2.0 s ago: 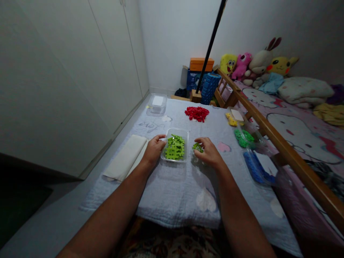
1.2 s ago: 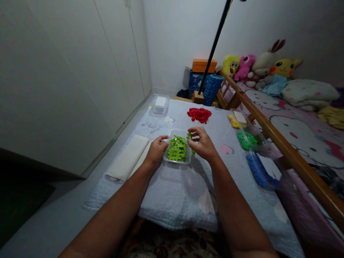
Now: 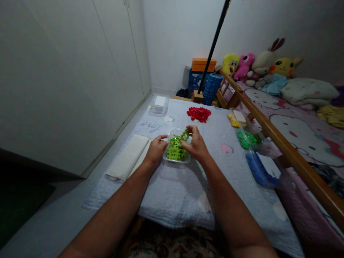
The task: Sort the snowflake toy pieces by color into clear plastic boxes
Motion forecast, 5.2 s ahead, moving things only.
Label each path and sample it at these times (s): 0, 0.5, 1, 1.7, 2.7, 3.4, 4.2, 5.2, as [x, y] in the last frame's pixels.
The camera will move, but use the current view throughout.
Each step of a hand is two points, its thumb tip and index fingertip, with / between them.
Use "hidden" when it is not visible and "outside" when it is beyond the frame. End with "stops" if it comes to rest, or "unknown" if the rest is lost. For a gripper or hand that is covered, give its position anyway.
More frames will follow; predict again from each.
clear plastic box of lime green pieces: [177, 147] [177, 146] [177, 146] [177, 146] [177, 147] [180, 148] [183, 148] [192, 146]
lime green snowflake piece: [184, 135] [179, 141] hidden hidden hidden hidden hidden hidden
small lime green snowflake piece: hidden hidden [195, 150] [195, 146] [183, 136] [183, 139] hidden hidden
left hand: [170, 143]/[170, 137] [170, 143]/[170, 138] [170, 143]/[169, 138] [170, 143]/[169, 138] [171, 143]/[170, 138] [173, 143]/[173, 138] [176, 141]/[175, 140] [180, 147]/[181, 141]
right hand: [182, 142]/[183, 128] [185, 141]/[180, 133] [194, 156]/[192, 147] [197, 149]/[194, 149] [182, 135]/[180, 132] [191, 139]/[189, 137] [196, 139]/[195, 137] [205, 136]/[205, 136]

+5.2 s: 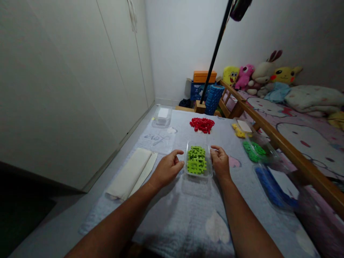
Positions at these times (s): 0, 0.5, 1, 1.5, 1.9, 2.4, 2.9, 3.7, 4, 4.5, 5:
plain clear plastic lid: [160, 139] [162, 138] [166, 141] [178, 138] [200, 143] [201, 149] [199, 155] [198, 158] [197, 158] [199, 157] [200, 157]
left hand: [184, 162]/[185, 155] [172, 153]/[170, 152] [171, 153]/[171, 154] [182, 154]/[181, 157] [193, 164]/[192, 167] [201, 171]/[196, 163] [198, 176]/[187, 144] [196, 180]/[190, 147] [194, 178]/[192, 152] [197, 175]/[193, 153] [194, 164]/[192, 153]
right hand: [210, 149]/[210, 148] [212, 149]/[209, 150] [211, 149]/[209, 150] [214, 149]/[214, 147] [203, 152]/[210, 141] [209, 153]/[213, 143] [214, 155]/[212, 146] [211, 158]/[209, 147] [208, 159]/[209, 146] stops

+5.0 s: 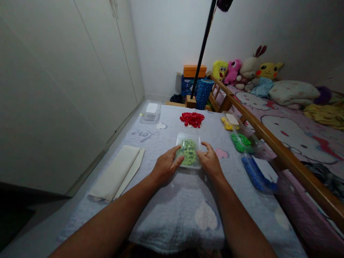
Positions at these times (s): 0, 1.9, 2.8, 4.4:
clear plastic box of lime green pieces: [189, 153] [205, 144] [208, 139] [215, 120]
plain clear plastic lid: [189, 150] [205, 142] [208, 136] [216, 118]
right hand: [196, 150]/[199, 144] [217, 141]/[218, 142] [207, 149]/[205, 149] [218, 126]/[217, 125]

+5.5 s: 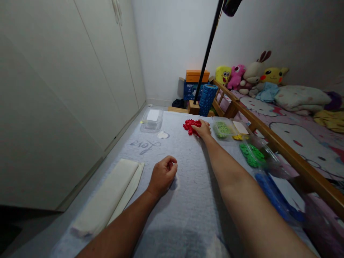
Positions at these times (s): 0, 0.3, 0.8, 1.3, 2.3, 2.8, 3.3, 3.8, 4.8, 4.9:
pile of red snowflake pieces: [195, 128] [194, 128] [194, 136] [192, 142] [188, 148] [189, 156] [188, 156] [189, 157] [193, 167] [194, 168]
left hand: [177, 164]/[177, 165] [172, 163]/[174, 160] [178, 161]/[174, 153] [182, 150]/[179, 144] [180, 146]/[180, 144] [181, 147]/[180, 143] [180, 147]/[180, 144] [179, 146]/[180, 143] [184, 150]/[184, 145] [187, 151]/[187, 146]

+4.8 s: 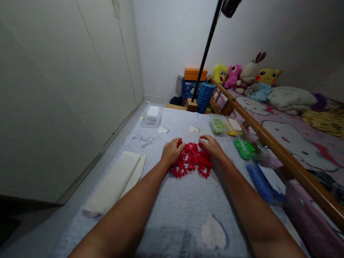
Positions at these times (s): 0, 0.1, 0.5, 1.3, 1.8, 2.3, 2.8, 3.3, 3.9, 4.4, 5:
pile of red snowflake pieces: [191, 159] [192, 160] [200, 166] [209, 167] [208, 166] [200, 166] stops
empty clear plastic box: [152, 116] [152, 116] [152, 116] [152, 116] [152, 116] [152, 116] [153, 116] [153, 117] [165, 138] [167, 144] [169, 150]
clear lid with white label: [153, 111] [153, 111] [153, 111] [153, 111] [153, 111] [153, 111] [153, 111] [153, 112] [166, 134] [166, 139] [169, 146]
left hand: [183, 143]/[183, 139] [186, 145]/[186, 141] [194, 151]/[194, 145] [197, 159]/[191, 145] [196, 185]/[190, 152] [181, 149]/[177, 138] [158, 132]/[158, 124] [156, 131]/[158, 123] [169, 162]/[169, 155] [171, 156]/[166, 146] [177, 165]/[170, 156]
right hand: [199, 140]/[197, 139] [199, 144]/[197, 142] [203, 150]/[200, 146] [207, 151]/[204, 147] [203, 153]/[201, 147] [213, 147]/[210, 145] [213, 147]/[210, 147] [211, 147]/[208, 147] stops

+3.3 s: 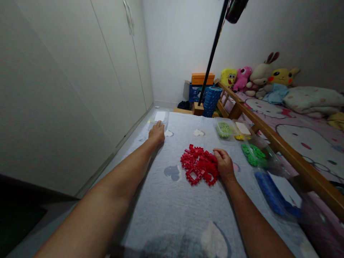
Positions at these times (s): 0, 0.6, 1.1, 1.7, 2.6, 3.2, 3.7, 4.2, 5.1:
empty clear plastic box: [159, 120] [169, 140] [170, 146] [172, 152] stops
clear lid with white label: [160, 116] [170, 137] [170, 142] [172, 148] [172, 148] [173, 149] [173, 147] [173, 145] [156, 143]
left hand: [162, 134]/[164, 126] [172, 165]/[172, 157] [174, 159]/[170, 149] [180, 168]/[173, 158] [180, 166]/[171, 154] [181, 168]/[172, 152] [181, 166]/[172, 152] [179, 163]/[171, 150] [150, 144]/[154, 145]
right hand: [215, 151]/[213, 152] [214, 152]/[212, 153] [214, 152]/[212, 153] [213, 152]/[211, 152] [182, 138]/[182, 136] [186, 141]/[181, 133] [185, 147]/[183, 132] [183, 145]/[183, 137] [178, 167]/[174, 165]

